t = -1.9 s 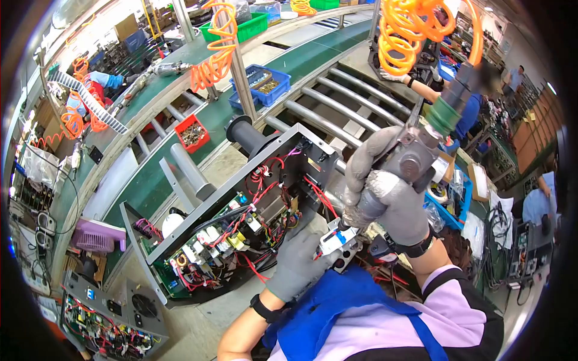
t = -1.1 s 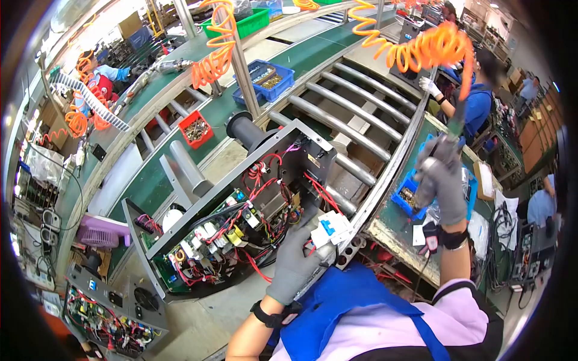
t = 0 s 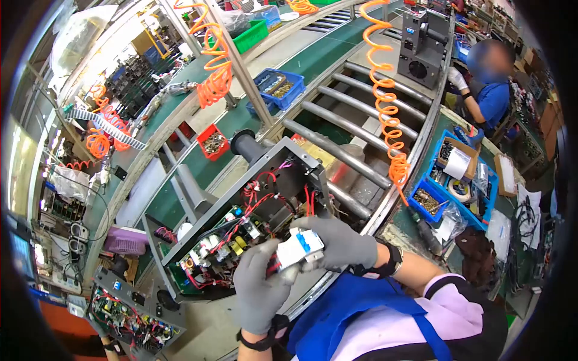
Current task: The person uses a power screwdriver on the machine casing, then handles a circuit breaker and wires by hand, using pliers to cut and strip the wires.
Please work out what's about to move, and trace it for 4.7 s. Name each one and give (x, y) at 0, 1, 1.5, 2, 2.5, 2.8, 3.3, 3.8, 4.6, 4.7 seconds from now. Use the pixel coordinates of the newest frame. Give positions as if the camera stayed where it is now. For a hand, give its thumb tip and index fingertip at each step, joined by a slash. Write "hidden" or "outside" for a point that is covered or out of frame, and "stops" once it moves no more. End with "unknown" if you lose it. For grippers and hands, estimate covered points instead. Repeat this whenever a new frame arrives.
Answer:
grey pneumatic screwdriver with green collar: (426, 232) (426, 232) (426, 232) (426, 232) (426, 232) (422, 225) (448, 204) (440, 170) (440, 147) (440, 146)
white circuit breaker with blue switch: (299, 248) (292, 212) (299, 179) (286, 191) (281, 204) (293, 200) stops
left hand: (293, 266)/(274, 247) (304, 225)/(275, 212) (311, 195)/(289, 183) (296, 206)/(278, 196) (289, 223)/(276, 217) (291, 241)/(284, 236) (306, 274)/(296, 269) (292, 267)/(292, 266) (325, 217)/(337, 217) (329, 214)/(339, 215)
right hand: (306, 270)/(295, 224) (318, 222)/(308, 195) (328, 205)/(328, 176) (315, 213)/(314, 190) (411, 231)/(416, 211) (425, 241)/(432, 224) (443, 217)/(447, 201) (447, 172)/(441, 149) (442, 154)/(440, 135) (442, 153)/(440, 134)

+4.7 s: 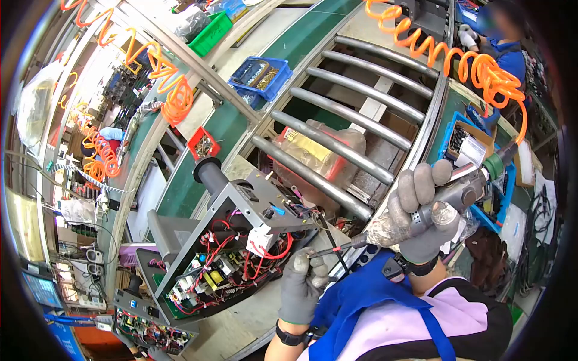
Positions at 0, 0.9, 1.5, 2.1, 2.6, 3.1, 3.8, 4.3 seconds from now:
grey pneumatic screwdriver with green collar: (433, 206) (400, 133) (362, 110) (335, 111) (317, 123) (311, 118) (312, 120) (317, 117)
white circuit breaker with blue switch: (262, 238) (257, 240) (266, 209) (246, 224) (246, 223) (249, 225) (243, 223) (242, 224)
left hand: (296, 255)/(312, 250) (280, 242)/(254, 237) (269, 230)/(248, 220) (266, 236)/(251, 226) (263, 241)/(256, 216) (269, 241)/(254, 212) (263, 239)/(254, 214) (266, 233)/(252, 215)
right hand: (438, 210)/(441, 174) (419, 119)/(412, 107) (369, 104)/(363, 94) (346, 99)/(341, 91) (327, 103)/(322, 97) (316, 95)/(307, 93) (319, 97)/(310, 98) (323, 95)/(315, 94)

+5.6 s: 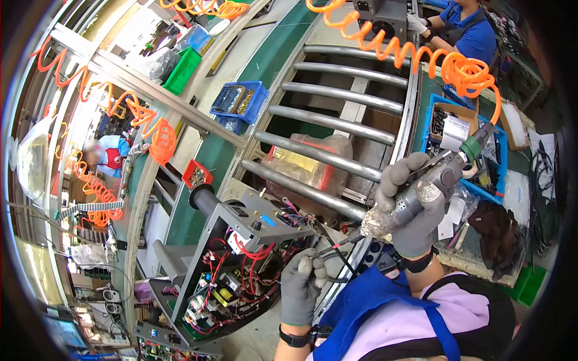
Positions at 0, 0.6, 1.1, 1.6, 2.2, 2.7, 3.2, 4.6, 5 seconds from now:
grey pneumatic screwdriver with green collar: (418, 193) (405, 190) (403, 181) (399, 181) (365, 146) (336, 147) (336, 144) (336, 123) (323, 122)
white circuit breaker with blue switch: (244, 240) (244, 240) (244, 240) (244, 240) (244, 240) (241, 241) (247, 238) (279, 226) (278, 230)
left hand: (306, 259)/(315, 254) (296, 260)/(310, 258) (290, 253)/(306, 250) (290, 250)/(309, 253) (263, 263)/(237, 259) (267, 249)/(230, 245) (267, 239)/(239, 239) (281, 246)/(251, 238) (271, 240)/(249, 239)
right hand: (426, 189)/(412, 161) (417, 179)/(401, 155) (414, 167)/(397, 147) (408, 175)/(394, 151) (374, 120)/(364, 118) (338, 119)/(330, 122) (332, 121)/(324, 123) (339, 103)/(328, 102) (321, 109)/(311, 106)

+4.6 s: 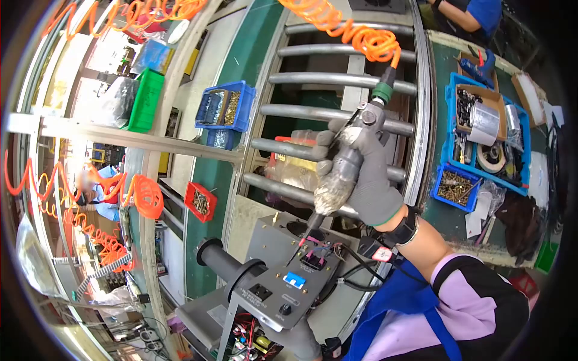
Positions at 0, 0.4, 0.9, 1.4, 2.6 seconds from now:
grey pneumatic screwdriver with green collar: (349, 161) (329, 162) (326, 155) (317, 162) (414, 136)
white circuit breaker with blue switch: (293, 282) (293, 284) (292, 284) (293, 282) (281, 301)
left hand: (298, 300)/(265, 296) (286, 297)/(263, 293) (290, 289)/(260, 287) (295, 302)/(266, 293) (335, 324)/(311, 314)
right hand: (350, 130)/(332, 127) (323, 143)/(309, 136) (324, 142)/(304, 143) (310, 141)/(295, 138) (401, 131)/(393, 132)

